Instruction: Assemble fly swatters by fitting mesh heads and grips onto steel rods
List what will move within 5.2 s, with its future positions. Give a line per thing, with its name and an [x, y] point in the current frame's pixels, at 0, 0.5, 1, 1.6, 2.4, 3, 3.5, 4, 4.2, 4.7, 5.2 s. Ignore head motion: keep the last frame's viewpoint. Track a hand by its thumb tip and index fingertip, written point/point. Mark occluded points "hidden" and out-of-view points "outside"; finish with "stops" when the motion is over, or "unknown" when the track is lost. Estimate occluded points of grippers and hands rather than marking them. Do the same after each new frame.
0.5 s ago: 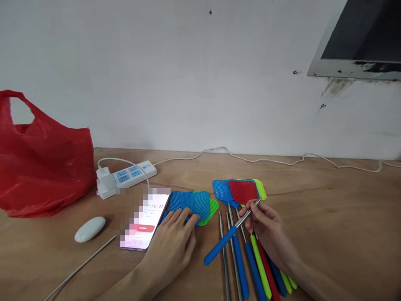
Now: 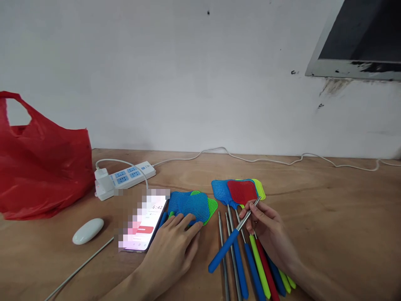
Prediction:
steel rod: [248, 215] [248, 217] [248, 217] [249, 216] [249, 218] [248, 217] [242, 216] [242, 218] [241, 219] [242, 217] [233, 222]
blue grip: [224, 250] [226, 256] [226, 259] [227, 257] [230, 260] [229, 261] [210, 245] [211, 243] [212, 243] [213, 239] [208, 237]
blue mesh swatter head: [195, 207] [200, 208] [202, 208] [204, 208] [205, 210] [201, 207] stops
green mesh swatter head: [212, 207] [215, 207] [217, 208] [211, 222] [191, 204] [193, 212] [194, 221] stops
left hand: [194, 234]/[203, 230] [197, 239]/[200, 237] [199, 238]/[203, 238] [200, 238]/[206, 223] [211, 252]/[216, 228] [209, 245]/[211, 223] [215, 251]/[208, 252] [213, 248]/[204, 264] [212, 247]/[205, 266] [210, 243]/[204, 262] [204, 244]/[206, 248]
right hand: [250, 204]/[246, 210] [250, 205]/[246, 212] [248, 205]/[245, 213] [249, 204]/[246, 212] [248, 204]/[245, 214] [248, 204]/[244, 214] [244, 208]/[238, 212] [246, 211]/[242, 216] [246, 210]/[243, 215] [246, 208]/[243, 214] [231, 228]/[226, 220]

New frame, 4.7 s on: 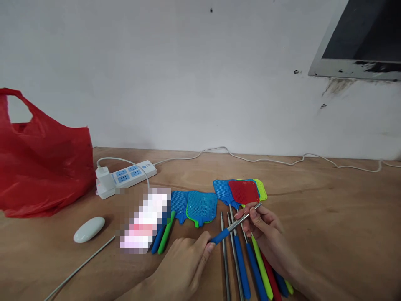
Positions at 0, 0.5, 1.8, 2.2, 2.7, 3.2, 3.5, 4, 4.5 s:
steel rod: [244, 217] [235, 223] [241, 208] [231, 216] [230, 226] [233, 232] [232, 229] [230, 227] [226, 219]
blue grip: [216, 240] [210, 237] [167, 216] [168, 222] [169, 233] stops
left hand: [211, 244]/[205, 262] [206, 244]/[208, 248] [177, 226]/[170, 226] [192, 223]/[188, 223] [205, 241]/[203, 250] [211, 244]/[207, 256] [208, 243]/[203, 262] [208, 247]/[202, 265] [204, 240]/[205, 253]
right hand: [249, 209]/[245, 215] [233, 229]/[229, 220] [243, 212]/[242, 221] [237, 214]/[239, 217] [240, 220]/[236, 220] [239, 225]/[239, 229] [245, 216]/[246, 221] [261, 201]/[250, 203] [259, 201]/[256, 194]

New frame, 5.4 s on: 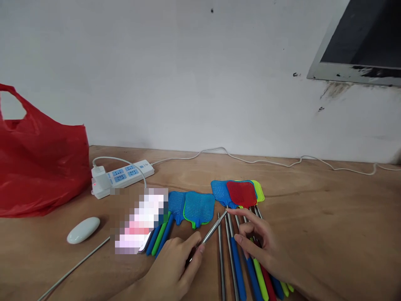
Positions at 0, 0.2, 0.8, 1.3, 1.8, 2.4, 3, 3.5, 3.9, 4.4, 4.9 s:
steel rod: [210, 233] [211, 230] [210, 249] [210, 252] [217, 249] [227, 255] stops
steel rod: [230, 223] [230, 223] [230, 223] [230, 223] [230, 223] [230, 223] [230, 223] [230, 221] [231, 222] [236, 212] [236, 207]
blue grip: [239, 269] [239, 269] [239, 269] [239, 269] [239, 269] [239, 269] [239, 269] [241, 273] [245, 275] [267, 262] [267, 259]
blue mesh swatter head: [220, 191] [220, 191] [220, 191] [220, 191] [220, 191] [220, 191] [220, 191] [220, 191] [221, 192] [218, 185] [215, 176]
left hand: [203, 246]/[198, 263] [204, 243]/[196, 262] [205, 265]/[195, 274] [208, 284]/[225, 251] [189, 279]/[224, 253] [204, 281]/[233, 261] [205, 283]/[232, 262] [205, 282]/[233, 261] [206, 280]/[234, 260] [206, 275]/[230, 256] [187, 240]/[207, 237]
right hand: [235, 232]/[227, 213] [236, 229]/[228, 210] [243, 216]/[236, 221] [243, 217]/[236, 222] [243, 219]/[235, 223] [238, 230]/[235, 234] [235, 230]/[240, 237] [237, 235]/[240, 236] [237, 236]/[240, 238] [242, 224]/[245, 229] [241, 218]/[246, 225]

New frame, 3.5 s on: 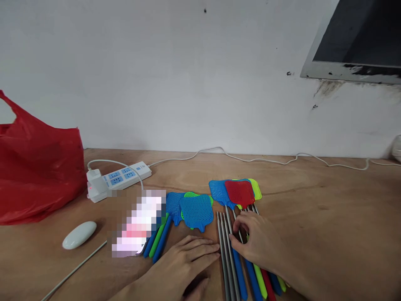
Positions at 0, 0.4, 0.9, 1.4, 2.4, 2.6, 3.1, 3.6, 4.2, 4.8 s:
blue mesh swatter head: [197, 212] [197, 212] [197, 212] [196, 210] [193, 203] [193, 203] [199, 205] stops
steel rod: [228, 220] [229, 221] [234, 211] [234, 207] [233, 203] [239, 202] [237, 204] [234, 213] [238, 226] [253, 256]
blue grip: [239, 271] [243, 274] [265, 259] [264, 256] [262, 244] [263, 246] [269, 248] [270, 256] [286, 272] [300, 288]
blue mesh swatter head: [218, 191] [218, 191] [215, 185] [213, 176] [210, 173] [220, 169] [213, 172] [207, 179] [202, 193] [202, 221]
left hand: [204, 282]/[231, 260] [205, 280]/[232, 258] [205, 275]/[228, 255] [185, 241]/[205, 237] [203, 246]/[206, 222] [203, 247]/[205, 222] [200, 244]/[208, 226] [200, 243]/[211, 236] [183, 218]/[185, 201] [195, 223]/[190, 203]
right hand: [235, 234]/[238, 235] [235, 235]/[238, 237] [240, 222]/[243, 228] [239, 216]/[243, 223] [238, 212]/[239, 212] [242, 213]/[242, 213] [239, 206]/[239, 217] [234, 216]/[239, 222] [234, 220]/[235, 238] [229, 232]/[229, 258]

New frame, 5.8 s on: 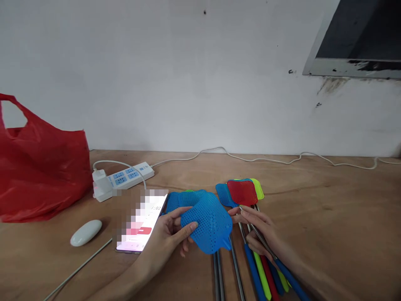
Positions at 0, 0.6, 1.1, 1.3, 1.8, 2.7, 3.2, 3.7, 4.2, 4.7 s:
steel rod: [258, 233] [257, 232] [258, 233] [259, 234] [259, 234] [259, 233] [250, 214] [258, 212] [248, 213] [243, 218]
blue grip: [291, 279] [290, 277] [290, 277] [290, 278] [289, 278] [285, 280] [221, 247] [227, 235] [213, 234] [206, 243]
blue mesh swatter head: [207, 223] [210, 213] [186, 200] [178, 198] [180, 203] stops
left hand: [200, 221]/[196, 207] [194, 218]/[194, 200] [184, 210]/[186, 200] [180, 212]/[179, 198] [181, 217]/[182, 205] [190, 225]/[190, 211] [192, 228]/[196, 217] [199, 242]/[199, 252] [204, 248]/[206, 244] [204, 249]/[199, 258]
right hand: [239, 210]/[231, 219] [240, 212]/[225, 221] [241, 209]/[228, 220] [241, 210]/[228, 222] [240, 210]/[231, 225] [243, 207]/[238, 231] [251, 201]/[245, 216] [260, 198]/[255, 212] [251, 202]/[243, 213] [243, 214]/[238, 219]

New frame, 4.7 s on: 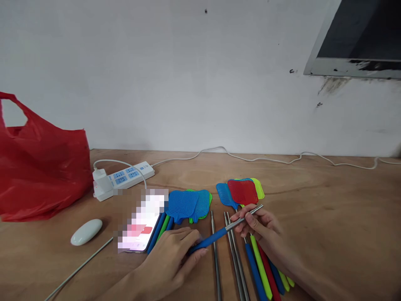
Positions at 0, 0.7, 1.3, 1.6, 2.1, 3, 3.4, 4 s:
steel rod: [244, 217] [259, 212] [253, 220] [254, 221] [255, 223] [243, 222] [237, 223] [227, 232]
blue grip: [207, 242] [194, 246] [195, 240] [185, 244] [175, 236] [174, 226] stops
left hand: [205, 248]/[200, 257] [194, 249]/[189, 257] [196, 243]/[196, 247] [184, 239]/[185, 248] [175, 231]/[175, 239] [197, 246]/[200, 255] [202, 248]/[204, 254] [202, 245]/[199, 263]
right hand: [244, 213]/[239, 218] [268, 195]/[265, 202] [260, 198]/[259, 208] [260, 198]/[259, 209] [260, 199]/[259, 208] [256, 199]/[253, 206] [253, 201]/[247, 207] [242, 219]/[241, 222]

